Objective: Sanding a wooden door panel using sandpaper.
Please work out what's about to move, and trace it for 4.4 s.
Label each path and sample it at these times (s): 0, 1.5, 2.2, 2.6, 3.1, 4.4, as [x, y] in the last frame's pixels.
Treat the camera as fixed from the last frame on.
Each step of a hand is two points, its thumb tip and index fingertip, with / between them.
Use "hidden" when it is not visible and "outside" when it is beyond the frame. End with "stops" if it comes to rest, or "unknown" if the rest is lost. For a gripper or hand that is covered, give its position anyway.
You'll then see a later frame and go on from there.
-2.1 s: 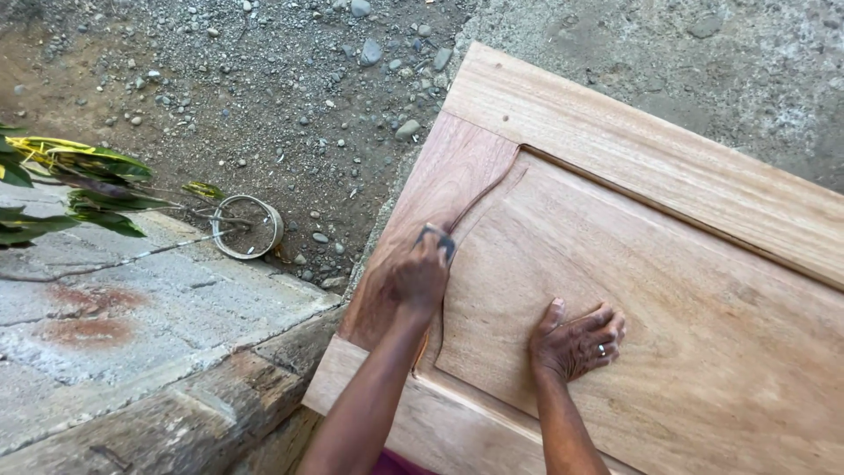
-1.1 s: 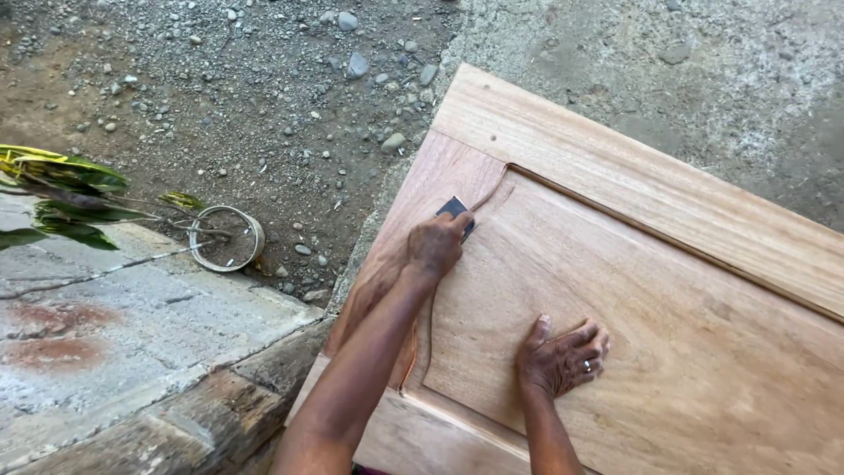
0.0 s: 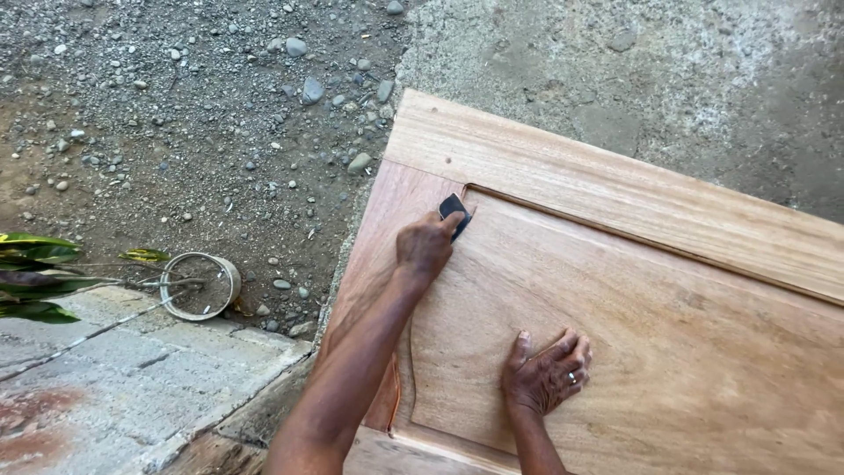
folded dark gray sandpaper: [454, 215] [468, 192] [418, 266] [404, 382] [409, 371] [419, 366]
left hand: [443, 225]/[458, 217] [460, 217]/[464, 215] [417, 287]/[423, 274] [406, 408]/[409, 384] [410, 388]/[414, 367] [419, 376]/[408, 354]
right hand: [521, 334]/[578, 330] [521, 335]/[576, 331] [522, 333]/[578, 327] [526, 329]/[581, 328] [529, 326]/[585, 326] [539, 326]/[594, 325]

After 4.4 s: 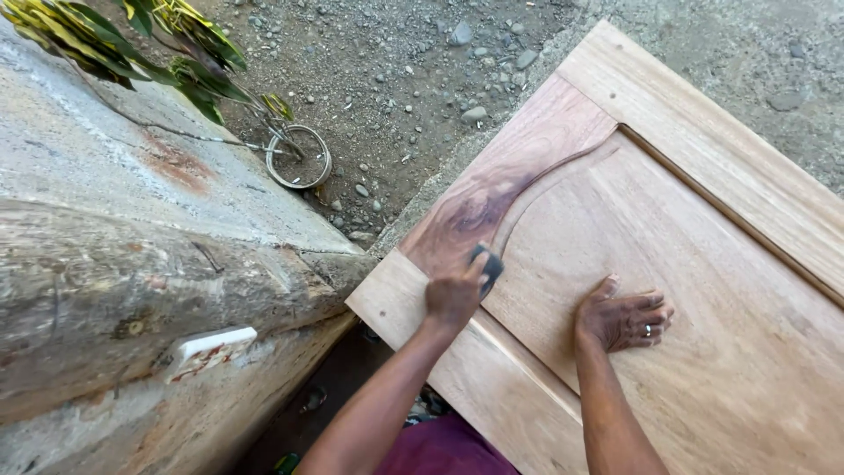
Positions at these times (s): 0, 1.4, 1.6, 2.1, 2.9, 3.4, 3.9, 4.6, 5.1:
folded dark gray sandpaper: [487, 268] [427, 286] [430, 218] [436, 248] [438, 232] [433, 231] [413, 258] [393, 277] [382, 292]
left hand: [483, 276]/[481, 255] [430, 286]/[424, 265] [431, 233]/[421, 212] [442, 253]/[429, 235] [435, 243]/[427, 220] [428, 240]/[421, 220] [408, 266]/[402, 246] [395, 277]/[390, 260] [387, 290]/[383, 273]

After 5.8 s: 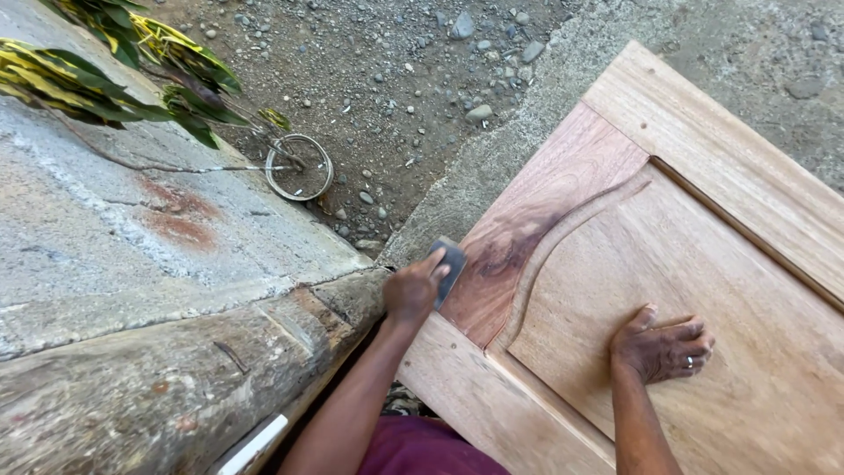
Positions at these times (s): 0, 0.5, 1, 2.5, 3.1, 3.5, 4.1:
folded dark gray sandpaper: [447, 267] [437, 276] [442, 274] [558, 124] [576, 115] [520, 240] [556, 198]
left hand: [440, 277]/[432, 258] [433, 285]/[425, 267] [441, 281]/[434, 261] [558, 125]/[542, 126] [578, 122]/[562, 115] [524, 246]/[518, 222] [553, 203]/[548, 183]

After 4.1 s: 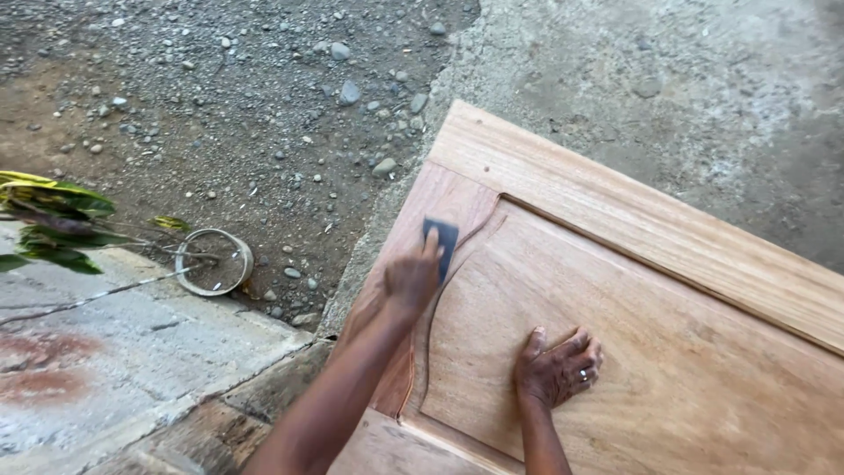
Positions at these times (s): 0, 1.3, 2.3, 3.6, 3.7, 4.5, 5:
folded dark gray sandpaper: [439, 244] [429, 318] [364, 349] [384, 366] [344, 336] [520, 421] [432, 355]
left hand: [437, 250]/[429, 232] [428, 329]/[421, 308] [369, 364]/[356, 346] [379, 373]/[367, 359] [345, 350]/[336, 342] [411, 398]/[411, 393] [347, 364]/[315, 365]
right hand: [537, 331]/[587, 329] [544, 323]/[595, 323] [549, 316]/[599, 318] [550, 360]/[583, 333] [550, 359]/[583, 333] [522, 429]/[522, 400] [434, 373]/[443, 338]

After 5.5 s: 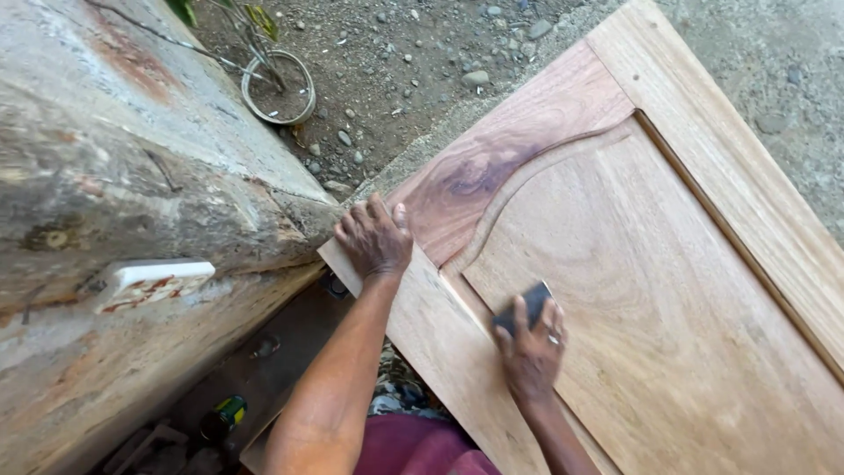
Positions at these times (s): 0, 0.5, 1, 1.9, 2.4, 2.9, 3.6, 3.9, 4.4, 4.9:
folded dark gray sandpaper: [524, 309] [540, 345] [511, 274] [484, 300] [495, 276] [491, 280] [470, 312] [480, 290] [489, 275] [576, 184]
left hand: [397, 204]/[372, 195] [400, 204]/[373, 194] [398, 202]/[373, 194] [414, 220]/[387, 209] [414, 222]/[387, 215] [415, 223]/[391, 217] [405, 214]/[383, 207] [402, 218]/[378, 212] stops
right hand: [497, 326]/[522, 295] [516, 357]/[537, 331] [479, 292]/[509, 273] [474, 292]/[483, 273] [491, 256]/[501, 250] [482, 285]/[494, 259] [487, 305]/[474, 283] [491, 275]/[478, 260] [490, 270]/[478, 252] [582, 188]/[571, 171]

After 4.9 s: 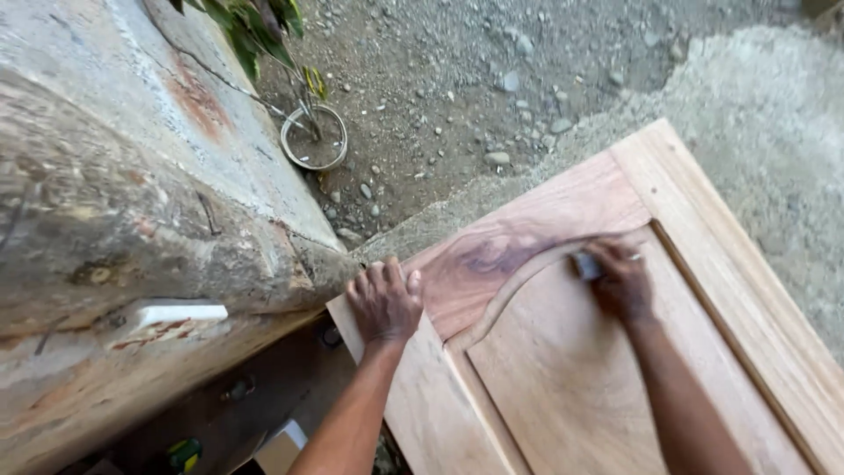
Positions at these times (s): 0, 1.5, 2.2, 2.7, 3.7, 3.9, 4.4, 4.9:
folded dark gray sandpaper: [585, 265] [565, 268] [608, 247] [624, 242] [468, 354] [502, 308] [472, 340] [481, 328]
right hand: [591, 270]/[582, 252] [572, 269]/[567, 255] [627, 251]/[618, 237] [628, 256]/[619, 239] [482, 342]/[475, 322] [515, 303]/[506, 284] [485, 338]/[477, 314] [491, 330]/[479, 312]

